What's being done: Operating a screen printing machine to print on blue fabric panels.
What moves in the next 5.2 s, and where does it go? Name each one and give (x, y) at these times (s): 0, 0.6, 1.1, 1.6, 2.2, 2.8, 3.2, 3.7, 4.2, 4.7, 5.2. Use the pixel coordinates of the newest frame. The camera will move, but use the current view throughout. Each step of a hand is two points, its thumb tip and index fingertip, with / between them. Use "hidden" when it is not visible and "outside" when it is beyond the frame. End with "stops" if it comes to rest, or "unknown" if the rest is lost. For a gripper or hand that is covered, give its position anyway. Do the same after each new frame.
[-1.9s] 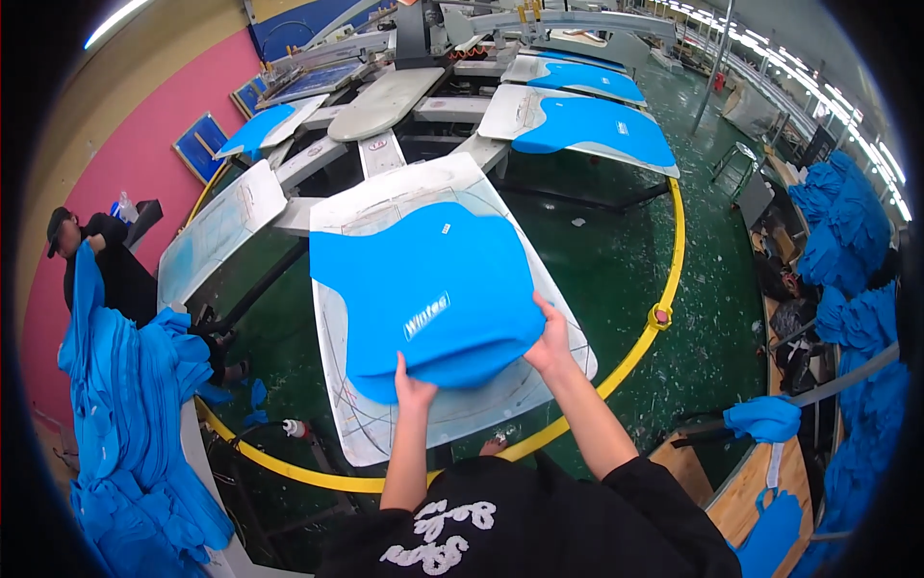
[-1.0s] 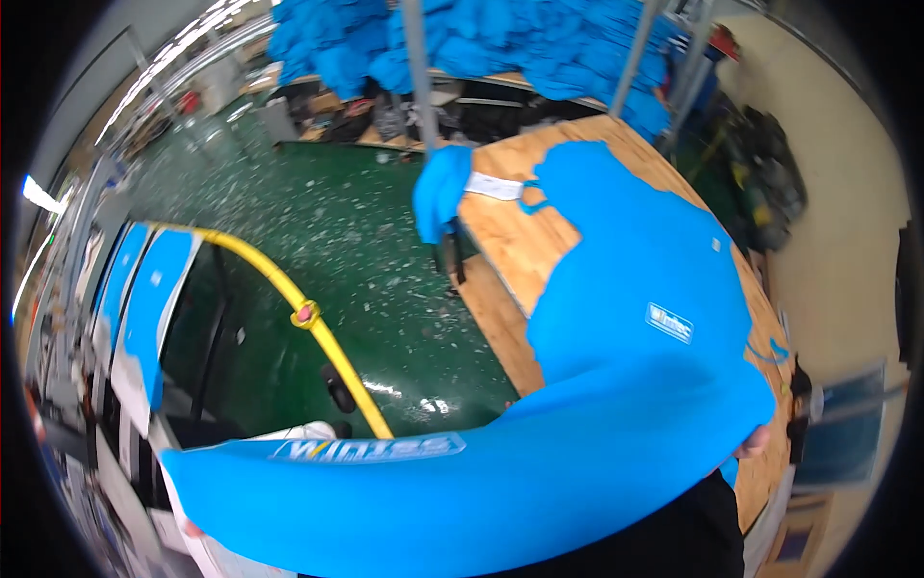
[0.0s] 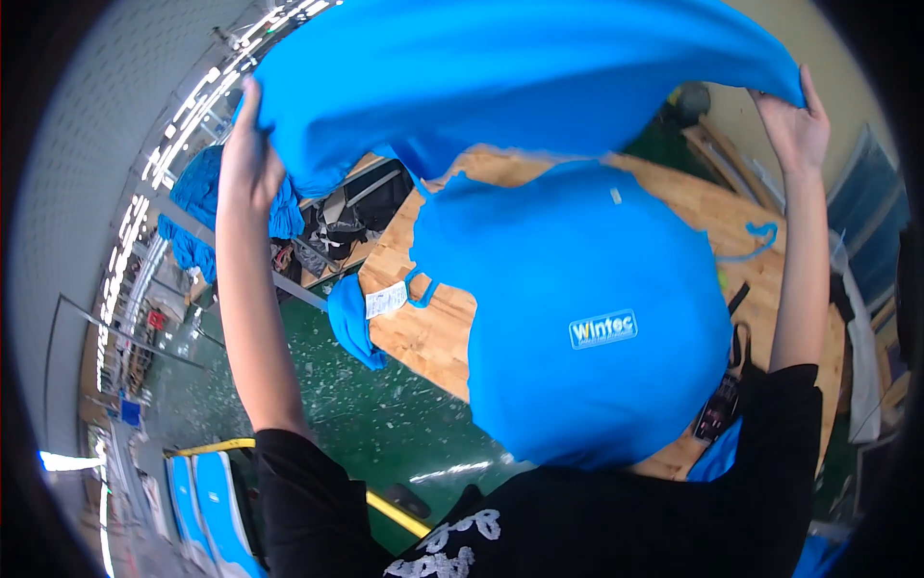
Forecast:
blue Wintec fabric panel: (505, 72) (600, 317) (594, 315) (593, 314) (585, 296) (582, 284) (600, 289) (602, 295) (602, 295) (584, 297) (588, 301)
left hand: (253, 86)/(290, 82) (468, 386)/(493, 386) (485, 416)/(510, 416) (481, 436)/(483, 437) (449, 221)/(438, 222) (410, 214)/(409, 212) (389, 212)/(401, 219) (397, 192)/(383, 183) (577, 401)/(571, 363) unknown
right hand: (805, 73)/(775, 48) (736, 347)/(720, 348) (705, 381)/(712, 367) (715, 390)/(739, 366) (709, 296)/(722, 287) (675, 341)/(688, 323) (670, 379)/(684, 361) (671, 387)/(684, 369) (699, 361)/(709, 341) (696, 252)/(704, 247) (716, 248)/(720, 250)

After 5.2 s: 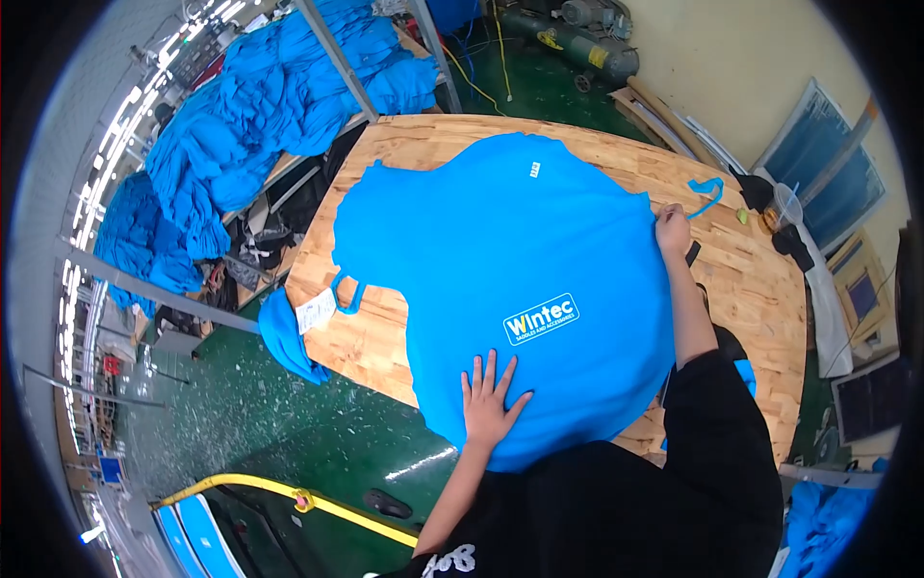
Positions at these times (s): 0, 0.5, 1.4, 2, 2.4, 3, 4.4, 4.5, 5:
blue Wintec fabric panel: (527, 282) outside stops
blue Wintec fabric panel: (205, 538) (205, 538) (205, 538) (205, 538) (205, 538) (205, 538) outside (392, 561) (483, 543)
left hand: (531, 393)/(514, 360) (562, 453)/(558, 417) (443, 540)/(440, 528) (448, 567)/(450, 555) outside outside outside outside outside
right hand: (660, 211)/(665, 212) (681, 297)/(698, 277) (454, 569)/(440, 569) outside outside outside outside (330, 565)/outside (792, 451)/(742, 441)

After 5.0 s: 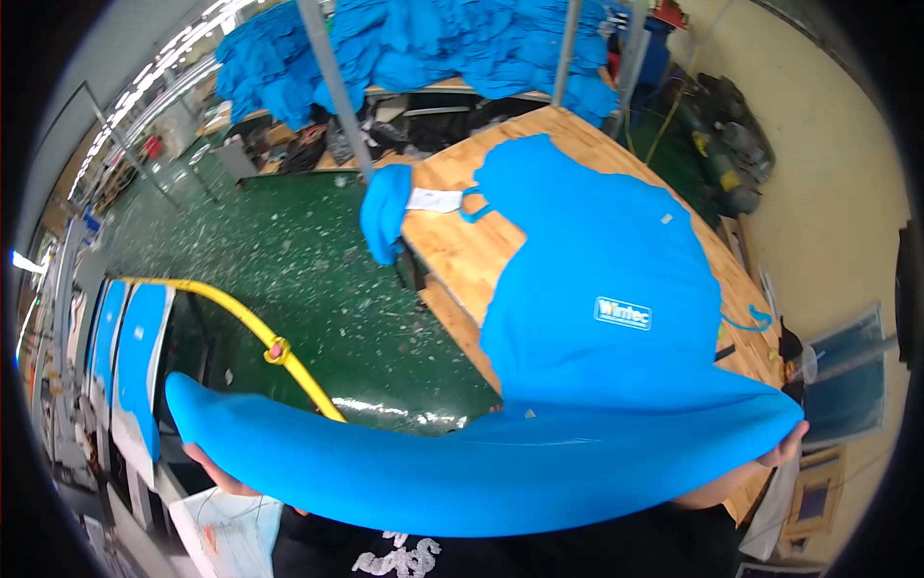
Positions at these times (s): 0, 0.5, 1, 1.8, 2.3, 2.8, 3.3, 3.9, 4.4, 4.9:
blue Wintec fabric panel: (491, 465) (690, 203) (748, 192) (634, 285) (624, 282) (634, 248) (634, 242) (617, 268) (443, 411) (443, 411)
left hand: (185, 445)/(193, 391) outside/(548, 10) (549, 113)/(546, 116) (518, 384)/(513, 365) (511, 389)/(513, 381) (502, 180)/(500, 193) (509, 145)/(501, 151) (510, 144)/(507, 130) (588, 289)/(604, 280) (577, 359)/(575, 325)
right hand: (796, 434)/(775, 400) (815, 191)/(793, 174) (808, 289)/(794, 274) (676, 411)/(690, 396) (667, 424)/(693, 415) (629, 375)/(646, 358) (629, 380)/(643, 367) unknown

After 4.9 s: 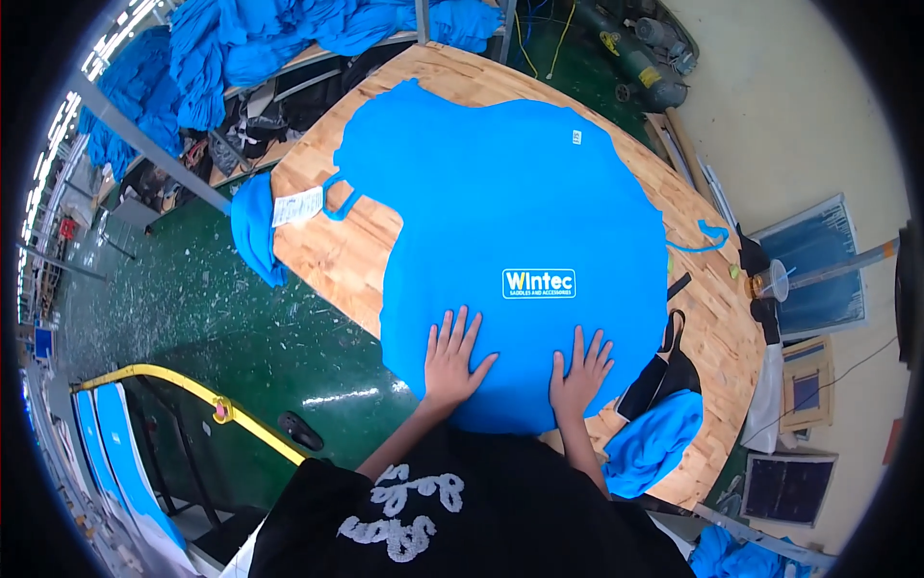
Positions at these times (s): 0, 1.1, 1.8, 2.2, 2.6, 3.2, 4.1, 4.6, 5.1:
blue Wintec fabric panel: (123, 448) (123, 448) (123, 448) (123, 448) (123, 448) (123, 448) outside outside outside
left hand: (493, 355)/(479, 317) (401, 476)/(394, 468) unknown
right hand: (561, 354)/(581, 330) (412, 486)/(400, 464) outside outside outside (348, 469)/(354, 478) (339, 534)/(355, 537) (303, 567)/(317, 569) outside

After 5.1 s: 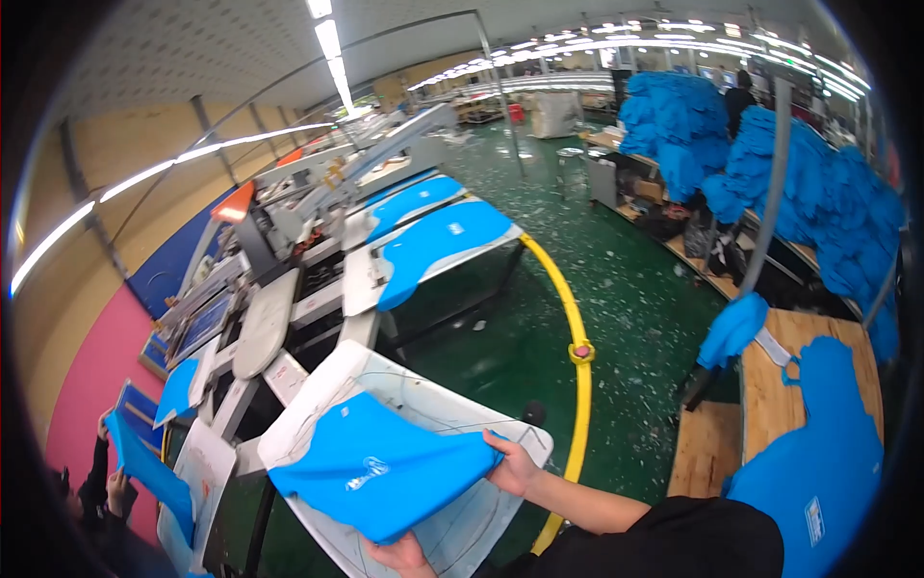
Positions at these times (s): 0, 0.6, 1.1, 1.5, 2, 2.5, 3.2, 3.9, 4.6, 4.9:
blue Wintec fabric panel: (383, 470) (679, 531) (858, 456) hidden hidden (831, 509) (832, 497) (838, 493) hidden hidden
left hand: (354, 532)/(364, 506) (522, 447)/(553, 428) (884, 270)/(884, 277) unknown

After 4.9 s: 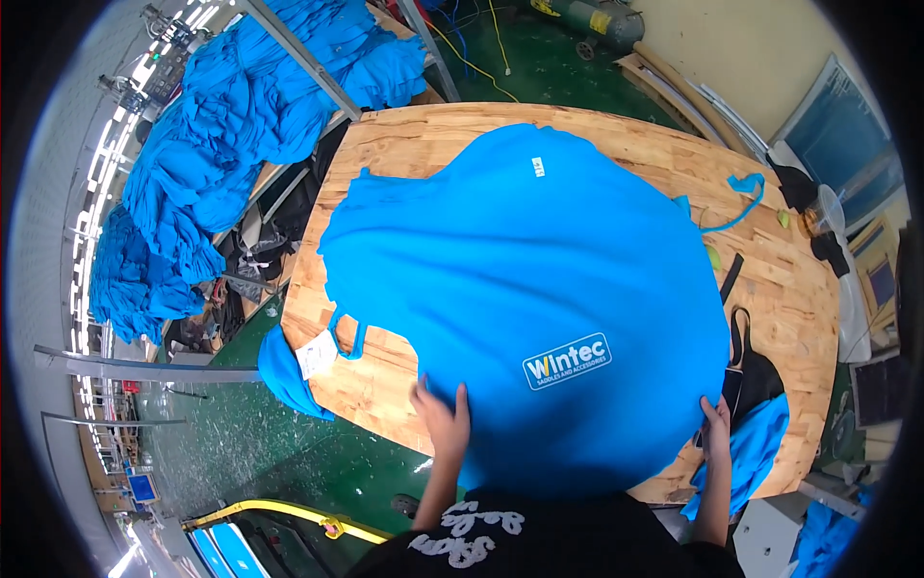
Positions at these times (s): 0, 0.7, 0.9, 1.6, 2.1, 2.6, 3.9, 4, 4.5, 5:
blue Wintec fabric panel: (556, 311) (456, 532) outside outside outside (478, 547) outside stops
blue Wintec fabric panel: (238, 552) (238, 552) (238, 552) (238, 552) (238, 552) (238, 552) outside outside outside outside
left hand: (463, 386)/(425, 372) (477, 466)/(455, 461) (483, 471)/(465, 470) (495, 496)/(503, 496) (503, 493)/(502, 490) (525, 503)/(515, 497) outside outside outside outside
right hand: (705, 397)/(703, 384) (687, 433)/(686, 422) (663, 455)/(663, 442) (652, 460)/(644, 458) (694, 434)/(672, 426) (724, 395)/(706, 388) outside outside outside outside

